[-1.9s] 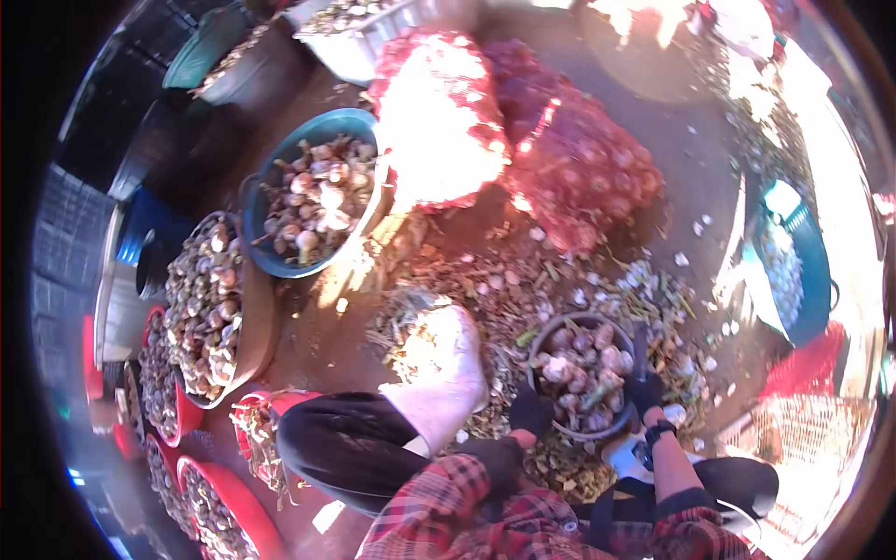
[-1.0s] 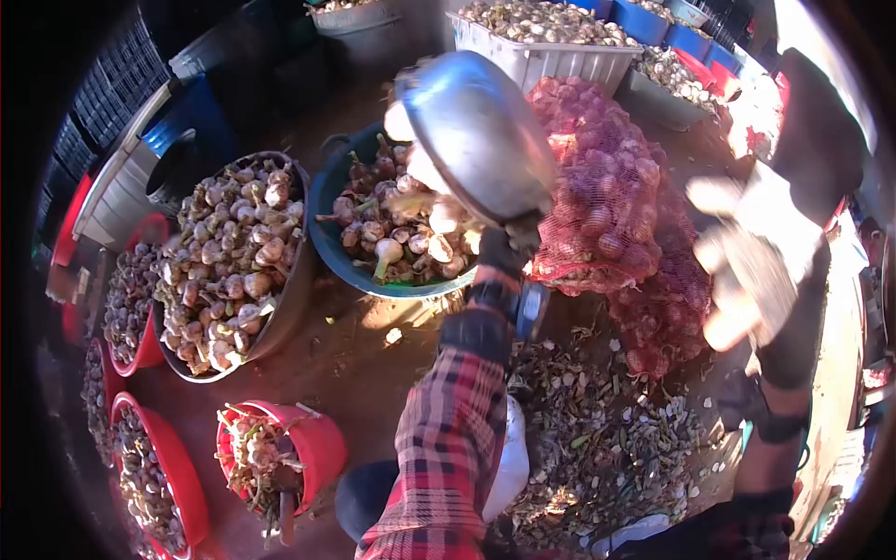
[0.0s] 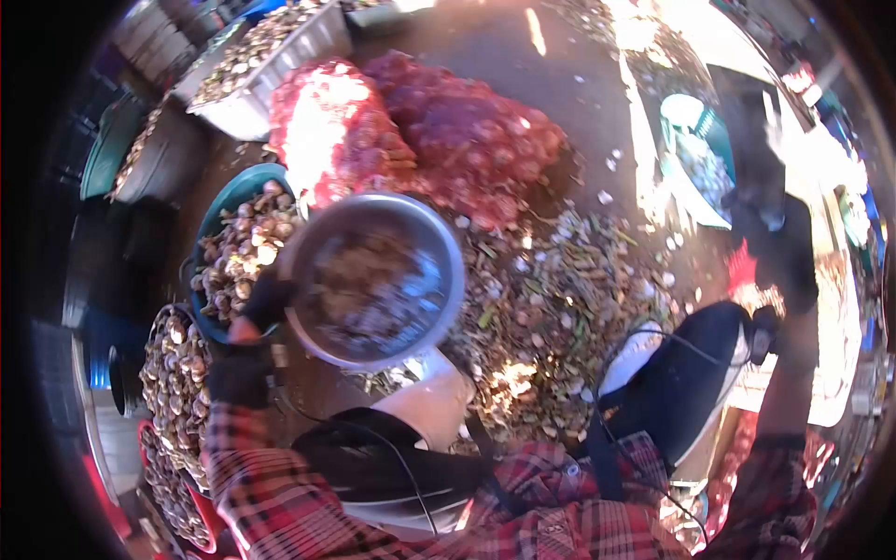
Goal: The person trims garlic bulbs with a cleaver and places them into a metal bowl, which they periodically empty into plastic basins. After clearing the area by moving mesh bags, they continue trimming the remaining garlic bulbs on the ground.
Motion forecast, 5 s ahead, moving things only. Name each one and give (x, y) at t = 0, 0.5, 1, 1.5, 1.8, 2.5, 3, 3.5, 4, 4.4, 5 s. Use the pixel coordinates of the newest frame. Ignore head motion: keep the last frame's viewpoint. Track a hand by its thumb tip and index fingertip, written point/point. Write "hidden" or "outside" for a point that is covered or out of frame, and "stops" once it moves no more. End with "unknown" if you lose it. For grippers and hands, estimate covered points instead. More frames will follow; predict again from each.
metal bowl: (372, 281) (188, 244) (175, 230) (192, 273) (174, 238) (322, 177) (250, 219) (340, 254) (378, 276) stops
steel cleaver: (749, 140) (839, 176) (853, 266) (850, 265) (856, 296) (830, 293) (838, 297) (727, 280) (622, 269) (607, 247) (564, 191)
left hand: (294, 283)/(292, 269) (141, 321)/(138, 309) (122, 321)/(118, 312) (140, 374)/(131, 349) (113, 362)/(110, 339) (248, 266)/(243, 247) (212, 314)/(214, 311) (311, 316)/(312, 314) (358, 358)/(359, 354) (396, 399)/(389, 385) (458, 306)/(453, 279)
right hand: (737, 204)/(736, 199) (822, 238)/(818, 229) (832, 301)/(831, 282) (827, 308)/(824, 291) (831, 332)/(830, 319) (805, 331)/(805, 323) (805, 328)/(807, 318) (609, 363)/(610, 346) (604, 358)/(608, 346) (610, 343)/(613, 334) (552, 250)/(552, 246)

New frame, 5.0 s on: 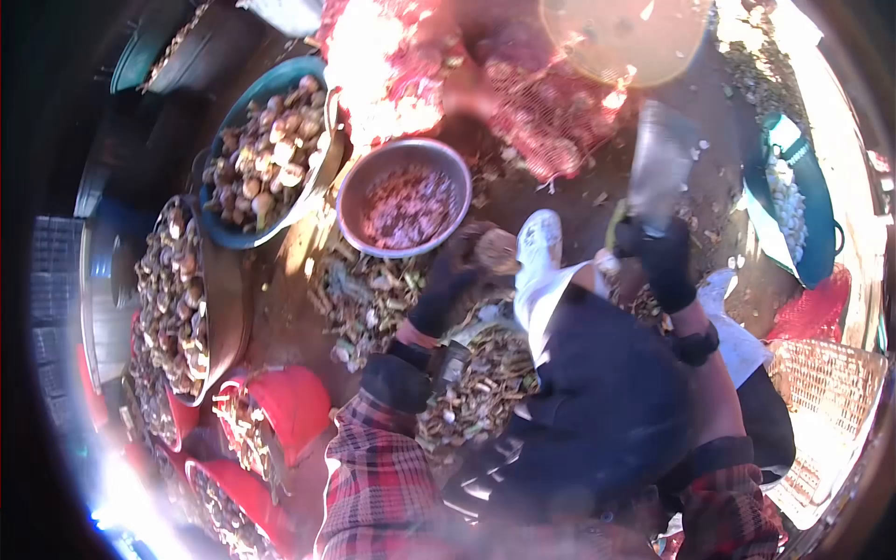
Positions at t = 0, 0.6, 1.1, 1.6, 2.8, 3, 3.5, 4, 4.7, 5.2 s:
metal bowl: (403, 197) (403, 197) (403, 197) (403, 197) (419, 318) (424, 305) stops
steel cleaver: (661, 161) (626, 168) (675, 235) (693, 265) (747, 270) (825, 260) (861, 203) (677, 167) (754, 134) outside
garlic bulb with stalk: (496, 251) (549, 223) hidden hidden hidden hidden hidden hidden hidden hidden
left hand: (487, 264)/(491, 225) (542, 216)/(549, 211) (496, 292)/(490, 278) (471, 379)/(455, 371) (361, 353)/(342, 352) (329, 291)/(319, 292) (499, 137)/(491, 127) (575, 77)/(573, 46) (553, 30)/(544, 10) outside/(378, 1)
right hand: (625, 228)/(626, 223) (598, 207)/(598, 211) (646, 263)/(643, 265) (653, 306)/(651, 305) (723, 315)/(723, 319) (812, 318)/(814, 324) (863, 252)/(871, 245) (703, 191)/(709, 189) (780, 153)/(788, 159) unknown

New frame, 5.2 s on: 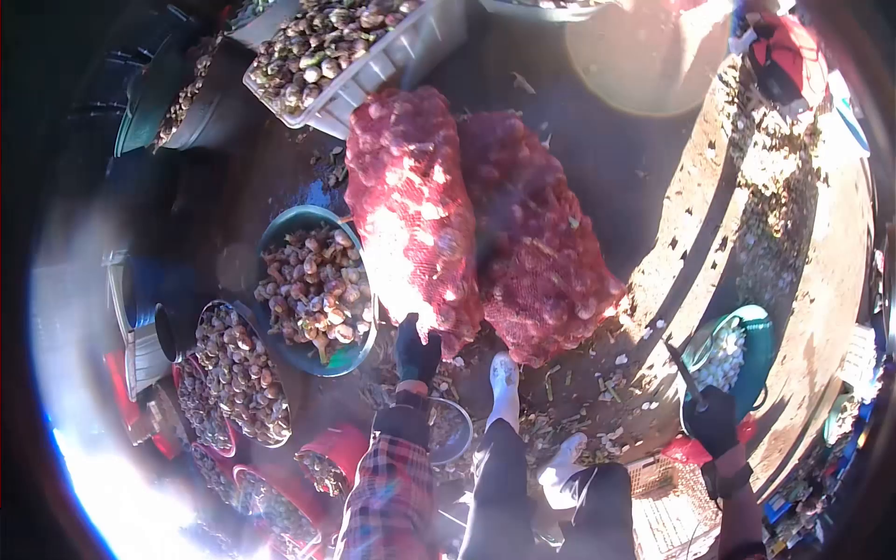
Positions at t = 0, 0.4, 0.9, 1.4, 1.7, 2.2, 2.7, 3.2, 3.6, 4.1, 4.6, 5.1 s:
steel cleaver: (682, 370) (713, 294) (684, 125) (670, 69) (667, 50) outside (589, 9) (607, 8) outside (554, 82) (552, 126) (618, 154)
red mesh bag of garlic: (413, 217) (413, 217) (413, 217) (413, 217) (413, 217) (413, 217) (396, 198) (405, 162) (425, 169) (490, 256) (511, 253) (534, 250)
left hand: (433, 332)/(416, 315) (414, 243)/(397, 231) (438, 177)/(398, 171) (488, 164)/(466, 165) (484, 127)/(462, 124) (418, 84)/(410, 80) (417, 93)/(409, 99) (429, 65)/(422, 71) (514, 80)/(512, 83) (642, 239)/(628, 233) (645, 177)/(637, 183) (626, 205)/(633, 224)
right hand: (693, 400)/(701, 404) (719, 318)/(725, 320) (696, 135)/(703, 131) (696, 74)/(701, 70) (692, 55)/(696, 50) (487, 62)/(492, 60) (591, 15)/(598, 14) (629, 6)/(632, 2) outside (588, 74)/(593, 60) (576, 102)/(566, 94) (636, 126)/(628, 126)

